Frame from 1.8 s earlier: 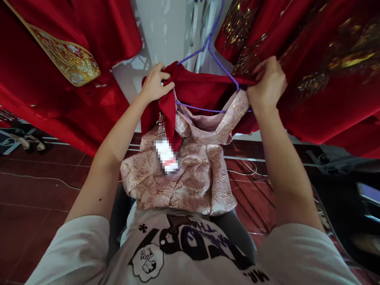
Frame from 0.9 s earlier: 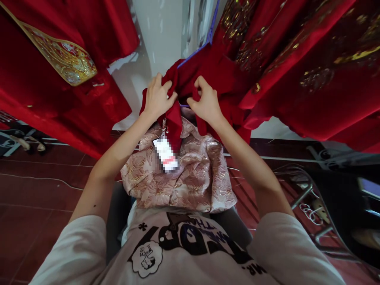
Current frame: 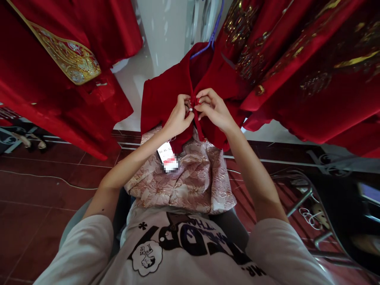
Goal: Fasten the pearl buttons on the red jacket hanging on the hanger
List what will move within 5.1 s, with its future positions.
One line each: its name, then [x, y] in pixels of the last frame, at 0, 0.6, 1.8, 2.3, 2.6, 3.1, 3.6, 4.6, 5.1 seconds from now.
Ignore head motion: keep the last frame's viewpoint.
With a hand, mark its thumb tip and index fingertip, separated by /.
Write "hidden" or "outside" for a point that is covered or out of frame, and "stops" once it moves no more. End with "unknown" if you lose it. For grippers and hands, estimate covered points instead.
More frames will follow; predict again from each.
left hand: [194, 109]/[192, 98] [188, 107]/[190, 101] [190, 112]/[190, 112] [191, 106]/[190, 101] [190, 108]/[189, 106] [189, 110]/[189, 108] [190, 111]/[187, 112] [192, 112]/[188, 115] [196, 110]/[199, 100]
right hand: [192, 107]/[194, 99] [190, 108]/[190, 100] [189, 109]/[193, 102] [190, 106]/[193, 103] [190, 106]/[192, 103] [190, 109]/[193, 103] [189, 111]/[194, 104] [187, 114]/[189, 98] [190, 103]/[196, 89]

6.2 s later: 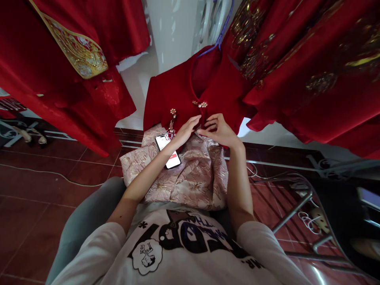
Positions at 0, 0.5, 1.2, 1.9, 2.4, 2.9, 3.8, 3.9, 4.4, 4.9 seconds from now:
left hand: [198, 119]/[204, 117] [199, 118]/[203, 110] [175, 120]/[171, 115] [182, 121]/[176, 114] [175, 118]/[174, 113] [175, 118]/[175, 115] [188, 138]/[180, 130] [188, 141]/[180, 132] [191, 130]/[186, 125] [202, 155]/[193, 152]
right hand: [199, 132]/[209, 120] [213, 127]/[218, 121] [201, 133]/[204, 126] [189, 131]/[197, 129] [177, 114]/[184, 116] [178, 117]/[182, 118] [199, 129]/[196, 130] [198, 136]/[195, 138] [201, 145]/[200, 149] [205, 146]/[202, 150]

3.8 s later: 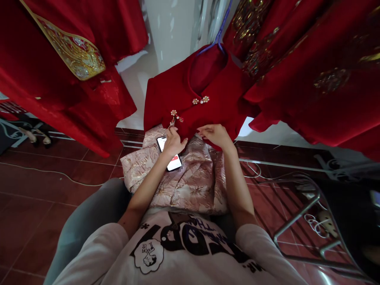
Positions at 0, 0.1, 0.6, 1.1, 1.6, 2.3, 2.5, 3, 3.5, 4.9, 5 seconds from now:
left hand: [188, 139]/[179, 131] [188, 143]/[179, 133] [191, 131]/[185, 126] [203, 157]/[192, 154] [200, 143]/[192, 135] [183, 143]/[179, 134] [185, 144]/[180, 135] [180, 139]/[181, 134] [179, 137]/[182, 134] [179, 138]/[179, 135] [180, 138]/[180, 136]
right hand: [199, 131]/[196, 132] [197, 138]/[195, 140] [201, 148]/[200, 152] [205, 149]/[201, 152] [196, 143]/[199, 135] [197, 142]/[204, 132] [197, 142]/[205, 132] [184, 137]/[183, 134] [185, 134]/[183, 132] [190, 134]/[189, 134] [187, 136]/[186, 135]

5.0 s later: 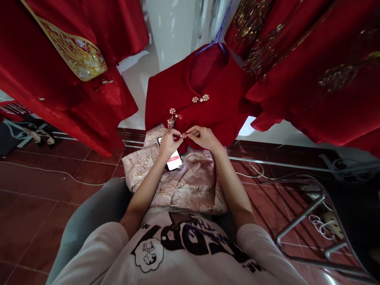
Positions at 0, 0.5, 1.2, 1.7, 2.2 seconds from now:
left hand: [180, 138]/[180, 135] [182, 138]/[183, 137] [195, 138]/[187, 139] [181, 115]/[181, 118] [203, 106]/[203, 99]
right hand: [188, 136]/[187, 135] [187, 137]/[186, 135] [186, 143]/[190, 136] [197, 142]/[201, 136] [204, 152]/[209, 146]

